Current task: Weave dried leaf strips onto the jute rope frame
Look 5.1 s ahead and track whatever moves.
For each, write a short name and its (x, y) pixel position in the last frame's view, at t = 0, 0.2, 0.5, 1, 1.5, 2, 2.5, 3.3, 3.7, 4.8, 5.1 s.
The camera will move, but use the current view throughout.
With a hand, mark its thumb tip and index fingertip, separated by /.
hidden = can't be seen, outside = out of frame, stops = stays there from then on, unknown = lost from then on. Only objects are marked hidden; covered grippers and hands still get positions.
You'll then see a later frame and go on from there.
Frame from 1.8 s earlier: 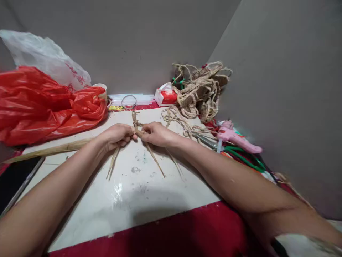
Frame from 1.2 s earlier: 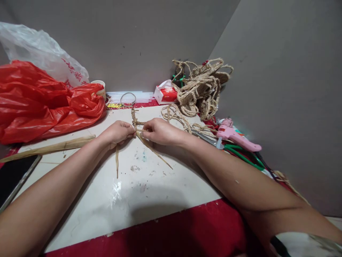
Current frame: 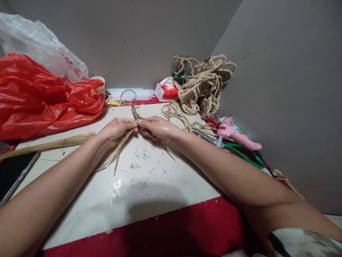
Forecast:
left hand: (138, 126)/(137, 130) (140, 129)/(140, 134) (137, 130)/(138, 134) (138, 144)/(140, 143) (138, 124)/(137, 130) (139, 130)/(137, 136) (138, 130)/(137, 135) (140, 129)/(137, 132) (142, 133)/(139, 138) (136, 126)/(137, 130) (138, 132)/(139, 139)
right hand: (136, 121)/(137, 132) (138, 125)/(141, 136) (137, 127)/(142, 135) (137, 131)/(145, 133) (139, 129)/(142, 130) (142, 132)/(141, 137) (145, 130)/(146, 137) (139, 119)/(142, 128) (137, 128)/(146, 133) (135, 132)/(141, 135) (138, 135)/(141, 139)

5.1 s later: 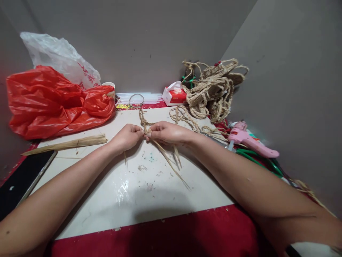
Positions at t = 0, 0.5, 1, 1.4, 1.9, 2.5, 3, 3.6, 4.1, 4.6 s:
long dried leaf: (68, 145) (68, 145) (68, 145) (68, 145) (68, 145) (86, 144) (72, 119) (93, 157) (134, 153) (137, 154)
left hand: (146, 134)/(147, 141) (145, 134)/(143, 139) (149, 136)/(144, 138) (149, 136)/(144, 140) (136, 136)/(135, 141) (81, 149)/(84, 148) (67, 123)/(69, 119) (106, 133)/(103, 131) (145, 133)/(144, 130) (147, 133)/(147, 131)
right hand: (146, 137)/(149, 141) (153, 135)/(155, 142) (148, 131)/(158, 140) (142, 131)/(153, 137) (144, 132)/(153, 136) (144, 135)/(154, 136) (143, 134)/(153, 136) (143, 133)/(153, 136) (144, 130)/(147, 134) (141, 131)/(153, 134)

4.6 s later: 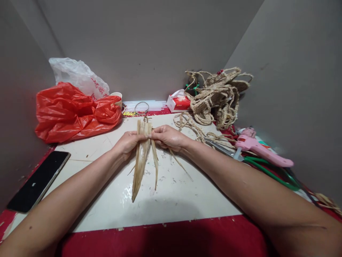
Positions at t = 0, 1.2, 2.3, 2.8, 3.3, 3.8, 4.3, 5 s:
braided leaf rope with loose strands: (152, 139) (150, 137) (149, 132) stops
long dried leaf: (141, 158) hidden (76, 150) stops
right hand: (145, 137)/(156, 139) (148, 140)/(156, 143) (148, 137)/(154, 140) (148, 135)/(156, 141) (148, 138)/(154, 140) (147, 138)/(152, 142) (149, 141)/(152, 140) (152, 139)/(151, 131)

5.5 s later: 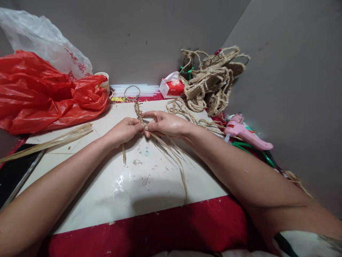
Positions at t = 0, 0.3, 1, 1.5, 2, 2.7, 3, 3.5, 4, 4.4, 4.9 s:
left hand: (146, 127)/(147, 134) (145, 125)/(145, 133) (145, 127)/(142, 132) (146, 130)/(138, 134) (147, 128)/(143, 131) (143, 133)/(145, 135) (147, 138)/(151, 136) (142, 127)/(139, 132) (142, 132)/(139, 137) (143, 132)/(139, 137) (145, 129)/(143, 134)
right hand: (144, 131)/(138, 119) (144, 129)/(139, 117) (151, 126)/(152, 131) (144, 141)/(145, 147) (141, 120)/(150, 129) (141, 126)/(147, 132) (140, 132)/(149, 133) (140, 131)/(143, 132) (143, 135)/(146, 139) (148, 137)/(152, 145) (143, 145)/(157, 153)

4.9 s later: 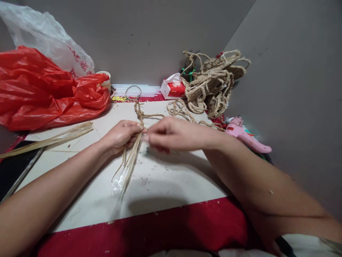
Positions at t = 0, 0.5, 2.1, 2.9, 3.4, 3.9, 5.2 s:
braided leaf rope with loose strands: (142, 126) (143, 124) (140, 125) (139, 129) (138, 132) hidden (138, 121)
long dried leaf: (51, 141) (51, 141) (51, 141) (32, 151) (17, 127) (142, 210) (164, 188)
right hand: (144, 145)/(158, 153) (137, 129)/(148, 137) (140, 137)/(145, 141) (85, 139)/(88, 139) (80, 114)/(80, 115) (138, 138)/(141, 128) (145, 144)/(147, 146)

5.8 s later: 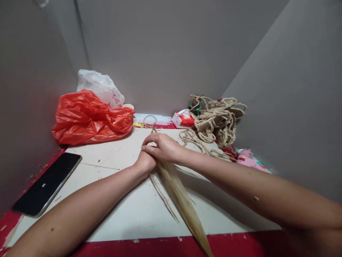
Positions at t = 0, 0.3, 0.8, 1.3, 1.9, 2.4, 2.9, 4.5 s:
long dried leaf: (183, 203) (178, 200) (177, 198) (184, 208) (182, 204) (183, 205) (186, 205) (181, 221)
right hand: (144, 148)/(145, 148) (139, 125)/(137, 123) (133, 56)/(135, 56) (172, 144)/(178, 150) (165, 161)/(170, 162) (163, 159)/(168, 168) (165, 170)/(168, 172) (181, 177)/(193, 182)

